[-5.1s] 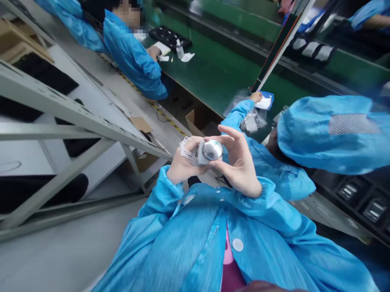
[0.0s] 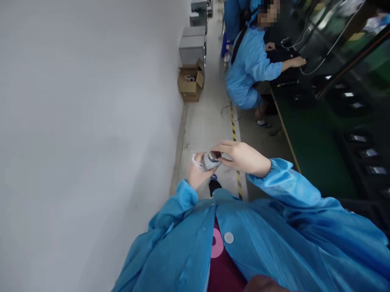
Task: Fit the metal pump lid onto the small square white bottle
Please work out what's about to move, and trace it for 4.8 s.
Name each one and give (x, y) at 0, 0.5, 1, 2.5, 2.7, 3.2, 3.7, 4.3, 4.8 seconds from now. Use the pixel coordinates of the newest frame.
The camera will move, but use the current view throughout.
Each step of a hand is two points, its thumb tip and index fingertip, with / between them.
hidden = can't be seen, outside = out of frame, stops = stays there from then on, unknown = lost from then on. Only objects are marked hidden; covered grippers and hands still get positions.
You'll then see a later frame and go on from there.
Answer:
small square white bottle with metal pump lid: (211, 160) (283, 176) (340, 142) (333, 107) (315, 101) (370, 90) outside (380, 112) (347, 116)
bunch of thin white loops: (197, 161) (277, 175) hidden hidden hidden (327, 97) (357, 107) (339, 111) (322, 110)
left hand: (218, 167)/(211, 156) (284, 181)/(285, 175) unknown

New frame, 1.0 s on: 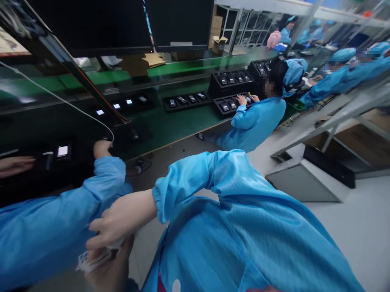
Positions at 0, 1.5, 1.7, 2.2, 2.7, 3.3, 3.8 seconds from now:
small square white bottle with metal pump lid: (113, 246) outside outside hidden (18, 239) outside (36, 282)
right hand: (107, 226)/(90, 247) outside outside/(24, 265) unknown

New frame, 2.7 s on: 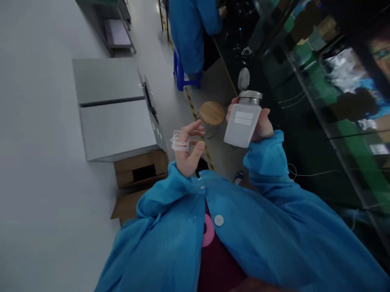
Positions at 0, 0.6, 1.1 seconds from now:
small square white bottle with metal pump lid: (243, 121) (203, 130) (195, 133)
left hand: (205, 144)/(201, 124) (212, 146)/(198, 127) (202, 144)/(191, 128)
right hand: (268, 112)/(233, 104) (203, 138)/(203, 117) (223, 131)/(220, 117)

